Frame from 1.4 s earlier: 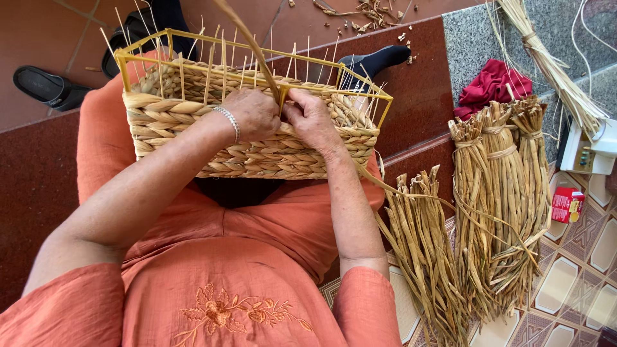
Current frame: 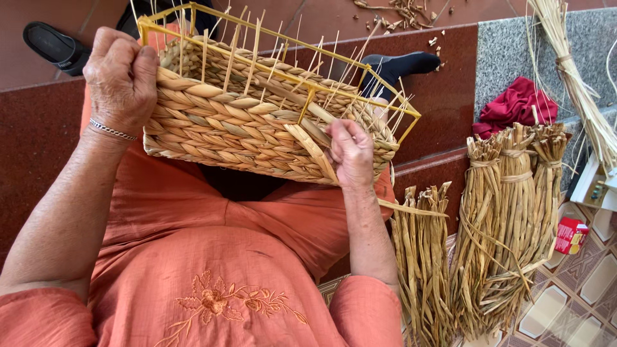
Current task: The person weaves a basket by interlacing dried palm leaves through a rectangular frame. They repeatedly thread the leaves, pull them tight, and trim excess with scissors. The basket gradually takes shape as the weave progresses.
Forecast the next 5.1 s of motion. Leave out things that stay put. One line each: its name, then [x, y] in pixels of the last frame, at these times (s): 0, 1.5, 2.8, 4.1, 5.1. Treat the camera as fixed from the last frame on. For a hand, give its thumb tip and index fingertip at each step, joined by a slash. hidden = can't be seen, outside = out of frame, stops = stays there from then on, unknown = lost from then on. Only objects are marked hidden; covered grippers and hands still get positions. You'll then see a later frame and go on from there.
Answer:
woven basket with yellow frame: [265, 111] [270, 113] [277, 120] [286, 132] [286, 135]
long dried leaf strand: [333, 175] [321, 160] [335, 177] [359, 159] [368, 174]
short pale leaf strand: [323, 116] [376, 164] [353, 161] [348, 208] [348, 202]
left hand: [151, 34]/[148, 48] [155, 35]/[157, 49] [316, 117]/[306, 113] [334, 152]/[335, 143] [327, 146]/[333, 141]
right hand: [339, 126]/[331, 128] [316, 150]/[335, 153] [334, 163]/[348, 165] [345, 153]/[354, 147] [353, 185]/[353, 177]

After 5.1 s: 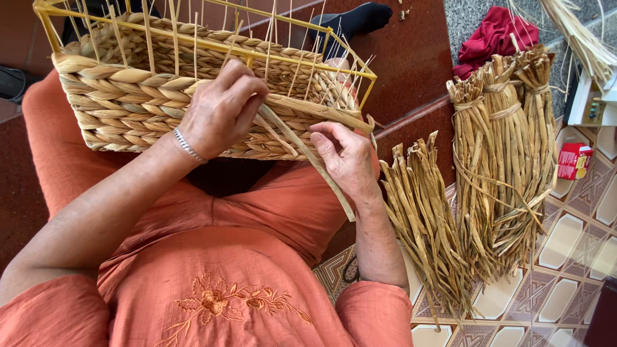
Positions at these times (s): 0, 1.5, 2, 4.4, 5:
woven basket with yellow frame: [207, 87] [213, 84] [208, 86] [198, 106] [182, 95]
long dried leaf strand: [318, 112] [361, 164] [371, 150] [303, 176] [330, 161]
short pale leaf strand: [308, 156] [350, 114] [335, 115] [307, 140] [304, 136]
left hand: [266, 93]/[269, 82] [292, 114]/[302, 99] [279, 120]/[284, 114] [98, 32]/[99, 33] [270, 121]/[279, 109]
right hand: [314, 136]/[314, 128] [286, 121]/[285, 115] [291, 104]/[313, 104] [305, 187]/[321, 166] [327, 164]/[337, 165]

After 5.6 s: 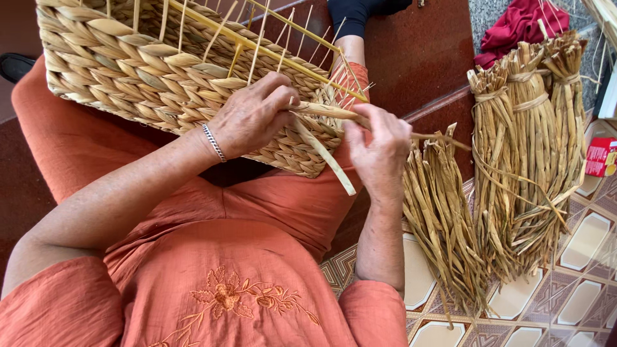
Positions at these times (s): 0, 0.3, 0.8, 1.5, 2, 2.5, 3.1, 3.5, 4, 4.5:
woven basket with yellow frame: [198, 77] [195, 78] [245, 108] [249, 104] [206, 82] [200, 75] [201, 80] stops
long dried leaf strand: [362, 118] [397, 142] [334, 189] [361, 175] [386, 167] [382, 160] [392, 172] [390, 185] [386, 193] [396, 210]
short pale leaf strand: [323, 152] [314, 156] [297, 156] [323, 164] [315, 156] [313, 183] [314, 169] [343, 115] [355, 112] [334, 125]
left hand: [300, 114]/[301, 95] [293, 116]/[299, 103] [274, 103]/[284, 83] [309, 116]/[308, 110] [284, 125]/[280, 127] [299, 119]/[292, 114] [316, 121]/[327, 102] [322, 116]/[320, 109] [320, 113]/[318, 110] [301, 139]/[305, 132]
right hand: [345, 119]/[354, 109] [306, 113]/[330, 120] [344, 193]/[346, 207] [405, 173]/[407, 168] [311, 125]/[321, 124] [300, 115]/[313, 124] [313, 162]/[318, 143] [321, 126]/[335, 101] [310, 133]/[309, 126] [324, 128]/[350, 124]

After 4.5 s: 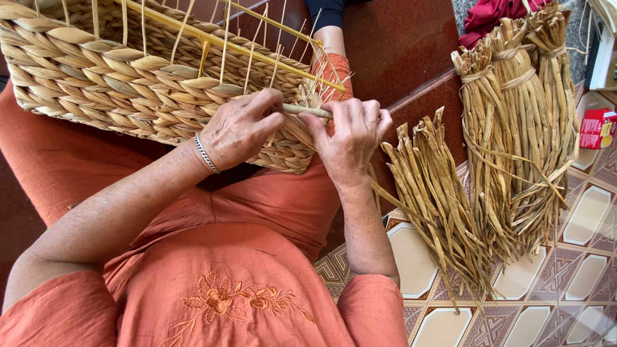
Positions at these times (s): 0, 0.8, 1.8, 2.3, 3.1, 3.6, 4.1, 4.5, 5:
woven basket with yellow frame: [164, 77] [168, 80] [170, 84] [172, 83] [174, 83] [173, 85] [176, 85] [172, 82] [172, 78]
long dried leaf strand: [381, 191] [326, 155] [388, 212] [392, 122] [385, 159] [379, 160] [424, 170] [418, 172] [348, 145]
short pale leaf strand: [313, 112] [320, 126] [319, 139] [319, 146] hidden hidden hidden hidden hidden
left hand: [278, 127]/[280, 119] [290, 92]/[304, 67] [291, 142]/[323, 113] [308, 113]/[310, 105] [313, 95]/[312, 79] [300, 108]/[314, 93] [309, 154]/[331, 119] [332, 124]/[345, 82] [313, 127]/[335, 109]
right hand: [302, 115]/[328, 109] [327, 133]/[341, 125] [330, 148]/[338, 144] [348, 120]/[342, 135] [311, 135]/[328, 140] [303, 168]/[318, 150] [316, 130]/[325, 125] [338, 127]/[345, 125] [335, 117]/[342, 112]

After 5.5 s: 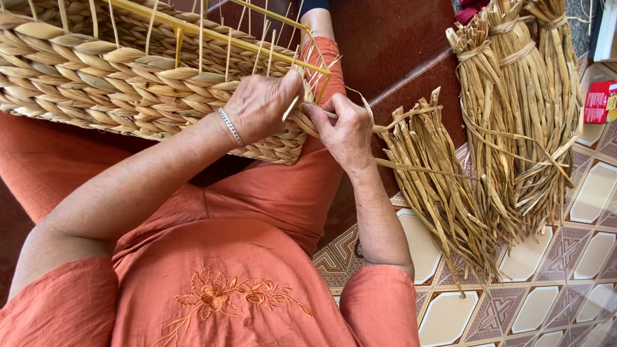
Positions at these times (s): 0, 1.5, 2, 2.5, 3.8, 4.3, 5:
woven basket with yellow frame: [154, 75] [156, 87] [158, 77] [154, 72] [153, 68] [161, 65] [154, 78]
black scissors: [359, 249] [372, 227] [375, 225] [227, 127] [291, 162] [331, 198] [350, 222]
long dried leaf strand: [386, 163] [347, 109] [347, 109] [347, 109] [347, 109] [352, 113] [349, 133]
left hand: [304, 102]/[311, 74] [262, 112]/[269, 92] [225, 99]/[218, 95] [224, 94]/[213, 90] [268, 116]/[272, 96] [310, 82]/[314, 63] [308, 107]/[319, 94]
right hand: [309, 108]/[327, 116] [372, 223]/[392, 214] [381, 218]/[385, 214] [305, 150]/[256, 141] [312, 208]/[295, 171] [334, 205]/[351, 189] [340, 191]/[345, 181]

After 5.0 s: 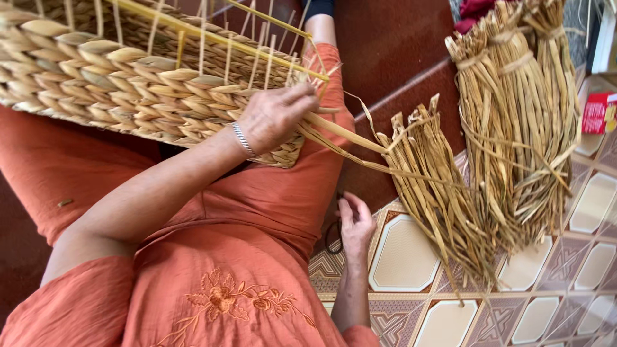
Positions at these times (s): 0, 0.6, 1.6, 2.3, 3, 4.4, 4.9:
woven basket with yellow frame: [154, 79] [173, 78] [153, 62] [161, 80] [168, 87] [187, 86] [170, 60]
long dried leaf strand: [352, 137] [418, 213] outside [272, 39] [357, 97] [390, 160] [311, 88]
left hand: [310, 111]/[322, 98] [310, 129]/[324, 113] [350, 120]/[320, 92] [22, 30]/[29, 33] [38, 25]/[46, 6] [335, 112]/[311, 115] [225, 25]/[233, 32]
right hand: [341, 196]/[346, 187] [335, 143]/[337, 135] [322, 69]/[336, 64] [338, 98]/[330, 96] [407, 123]/[391, 126] [332, 103]/[338, 115] [345, 106]/[339, 112]

